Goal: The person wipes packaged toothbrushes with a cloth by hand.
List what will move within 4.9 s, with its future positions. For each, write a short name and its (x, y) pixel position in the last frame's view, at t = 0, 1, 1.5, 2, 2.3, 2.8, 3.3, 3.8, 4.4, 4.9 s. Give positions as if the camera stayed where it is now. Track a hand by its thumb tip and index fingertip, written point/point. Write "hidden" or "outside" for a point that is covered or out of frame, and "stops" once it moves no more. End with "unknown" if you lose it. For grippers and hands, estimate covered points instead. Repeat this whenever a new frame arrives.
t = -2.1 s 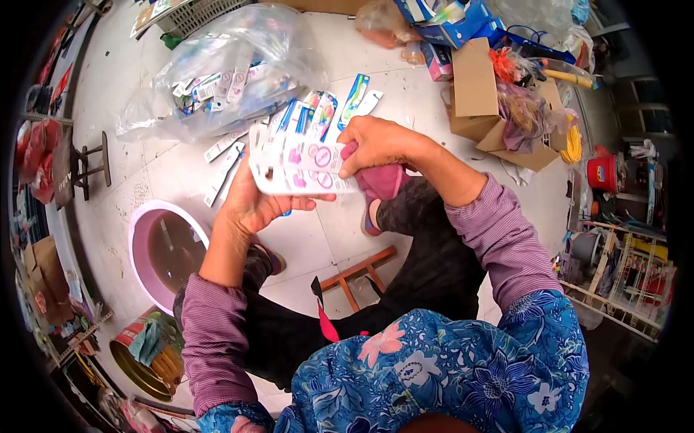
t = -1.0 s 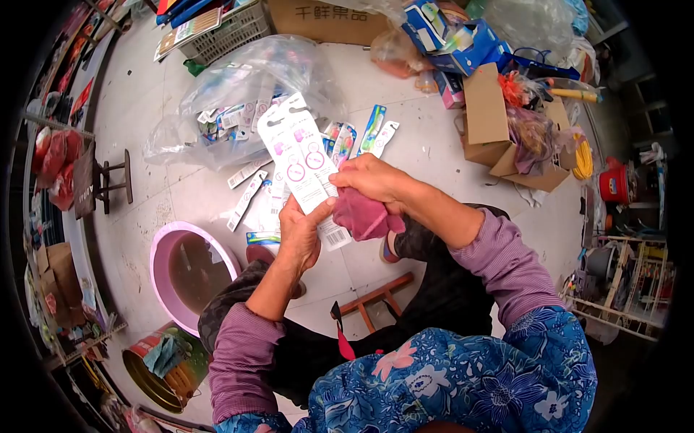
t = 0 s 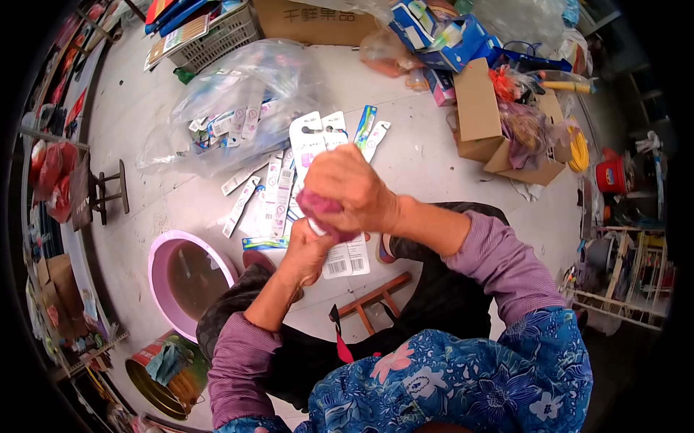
pink cloth: (323, 211) (330, 197) (352, 138) (379, 124) (357, 202) (342, 216) (335, 185) (318, 199) (358, 146) (365, 168)
pair of packaged toothbrushes: (329, 193) (347, 205) (316, 189) (301, 184) (300, 180) (313, 188) (325, 187) (318, 199) (344, 205) (331, 185)
left hand: (341, 230)/(344, 218) (354, 241)/(353, 226) (335, 218)/(336, 207) (323, 212)/(324, 198) (319, 205)/(319, 192) (298, 189)/(327, 191) (324, 217)/(335, 208) (312, 220)/(329, 215) (356, 237)/(358, 225) (345, 224)/(318, 194)
right hand: (316, 209)/(310, 193) (314, 216)/(314, 210) (339, 147)/(340, 132) (365, 111)/(360, 99) (322, 192)/(334, 195) (320, 200)/(331, 198) (308, 212)/(305, 202) (308, 210)/(306, 202) (346, 117)/(348, 113) (333, 144)/(331, 135)

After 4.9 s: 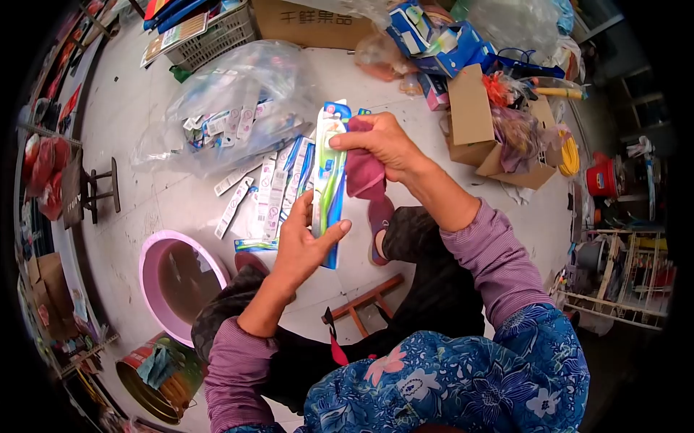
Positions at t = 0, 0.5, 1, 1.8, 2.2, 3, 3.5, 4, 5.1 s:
pink cloth: (364, 168) (309, 187) (307, 219) (390, 191) (386, 202) (348, 182) (338, 138) (349, 159) (335, 227)
pair of packaged toothbrushes: (330, 184) (324, 181) (330, 175) (327, 217) (325, 220) (268, 180) (327, 206) (318, 199) (290, 184)
left hand: (343, 224)/(315, 193) (341, 230)/(335, 219) (340, 233)/(334, 228) (293, 245)/(301, 224) (290, 249)/(297, 222) (278, 181)/(282, 167) (348, 230)/(349, 212) (336, 222)/(335, 208) (289, 187)/(295, 179)
right hand: (333, 143)/(331, 134) (308, 200)/(303, 192) (307, 218)/(306, 215) (374, 201)/(354, 182) (375, 207)/(364, 200) (330, 154)/(326, 147) (332, 139)/(333, 122) (342, 160)/(340, 150) (303, 233)/(302, 225)

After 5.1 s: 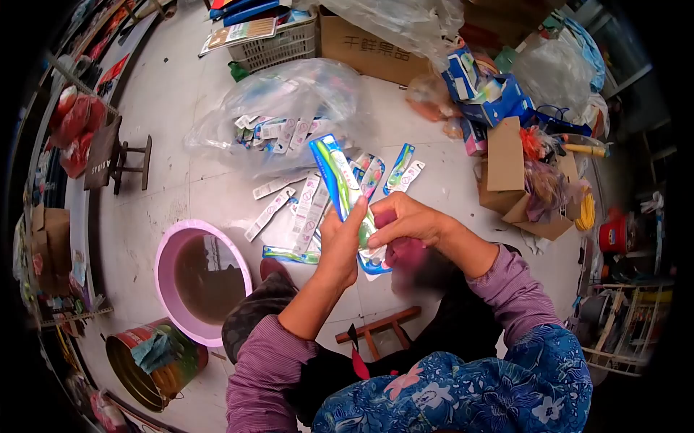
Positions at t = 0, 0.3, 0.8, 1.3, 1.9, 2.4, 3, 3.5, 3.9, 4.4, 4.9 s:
pink cloth: (401, 244) (364, 229) (298, 153) (358, 255) (328, 199) (338, 201) (339, 191) (417, 215) (429, 215) (415, 242) (417, 239)
pair of packaged toothbrushes: (347, 200) (322, 190) (293, 120) (297, 109) stops
pair of packaged toothbrushes: (310, 210) (310, 210) (310, 210) (310, 210) (310, 210) (302, 209) (303, 158) (414, 189) (412, 186) (438, 188) (424, 197)
left hand: (362, 201)/(362, 196) (336, 189)/(296, 166) (333, 196)/(301, 170) (386, 232)/(376, 210) (370, 229)/(362, 214) (373, 224)/(367, 212) (368, 218)/(357, 205) (392, 211)/(392, 197) (350, 184)/(361, 186) (393, 216)/(381, 193) (378, 219)/(370, 197)
right hand: (372, 244)/(369, 238) (327, 211)/(330, 212) (278, 136)/(283, 134) (351, 253)/(349, 249) (312, 219)/(290, 211) (320, 217)/(314, 213) (329, 180)/(339, 170) (396, 186)/(389, 185) (403, 188)/(410, 194) (388, 213)/(391, 217) (393, 198)/(388, 210)

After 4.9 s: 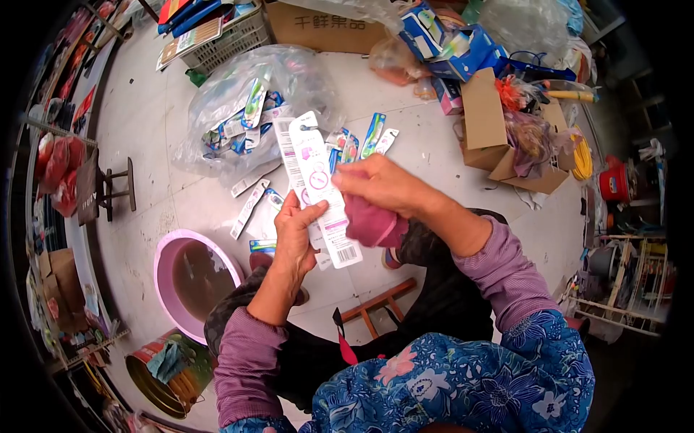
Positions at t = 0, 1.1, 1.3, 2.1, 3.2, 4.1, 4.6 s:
pink cloth: (372, 220) (327, 173) (336, 143) (369, 188) (401, 213) (354, 209) (356, 162)
pair of packaged toothbrushes: (317, 189) (342, 203) (374, 209) (317, 180) (341, 224) (265, 144) (292, 174)
left hand: (327, 204)/(319, 182) (344, 228)/(344, 203) (364, 243)/(364, 213) (327, 204)/(321, 183) (318, 247)/(327, 224) (297, 175)/(296, 169) (321, 196)/(319, 181)
right hand: (335, 181)/(337, 193) (322, 188)/(318, 177) (333, 149)/(336, 142) (341, 161)/(336, 164) (390, 219)/(367, 192) (332, 179)/(330, 179) (359, 137)/(351, 131)

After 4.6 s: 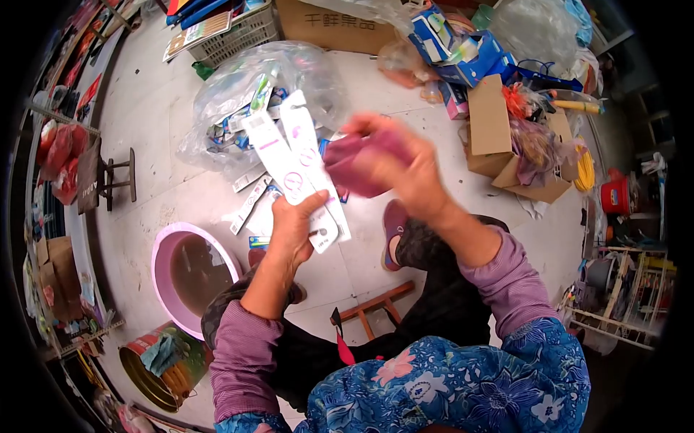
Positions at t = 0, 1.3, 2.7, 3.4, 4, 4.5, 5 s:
pink cloth: (363, 162) (368, 117) (380, 197) (350, 181) (352, 122) (371, 126) (403, 133)
pair of packaged toothbrushes: (299, 171) (369, 212) (346, 180) (343, 188) (352, 207) (341, 181) (347, 169)
left hand: (324, 195)/(323, 180) (370, 254)/(370, 244) (352, 203)/(348, 202) (341, 215)/(357, 203) (367, 236)/(371, 223) (324, 234)/(321, 191) (315, 227)/(313, 183)
right hand: (369, 138)/(359, 131) (379, 108)/(373, 95) (360, 176)/(362, 178) (335, 192)/(334, 175) (361, 123)/(364, 115) (370, 129)/(371, 128) (399, 105)/(402, 108)

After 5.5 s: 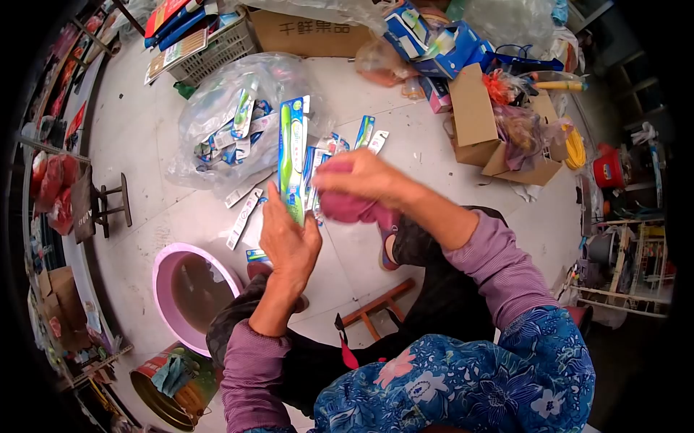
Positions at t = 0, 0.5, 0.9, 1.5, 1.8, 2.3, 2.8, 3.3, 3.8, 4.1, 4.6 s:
pink cloth: (349, 199) (382, 201) (354, 211) (343, 188) (328, 201) (328, 181) (350, 147) (349, 146) (345, 191) (357, 216) (305, 190)
pair of packaged toothbrushes: (293, 160) (346, 200) (355, 239) (334, 195) (331, 188) (339, 183) (338, 200) (298, 180) (285, 179) (312, 196) (276, 175)
left hand: (306, 217)/(271, 182) (325, 228)/(292, 181) (326, 266)/(321, 243) (353, 235)/(352, 231) (357, 233)/(352, 224) (352, 234)/(341, 229) (354, 240)/(346, 238) (331, 223)/(327, 219) (327, 215)/(321, 209) (353, 227)/(349, 228) (364, 267)/(342, 270)
right hand: (315, 181)/(326, 188) (364, 213)/(368, 202) (366, 234)/(356, 219) (331, 189)/(326, 176) (327, 212)/(332, 204) (327, 184)/(323, 183) (345, 128)/(341, 124) (351, 131)/(349, 123) (324, 169)/(328, 177) (316, 210)/(328, 210) (267, 178)/(275, 175)

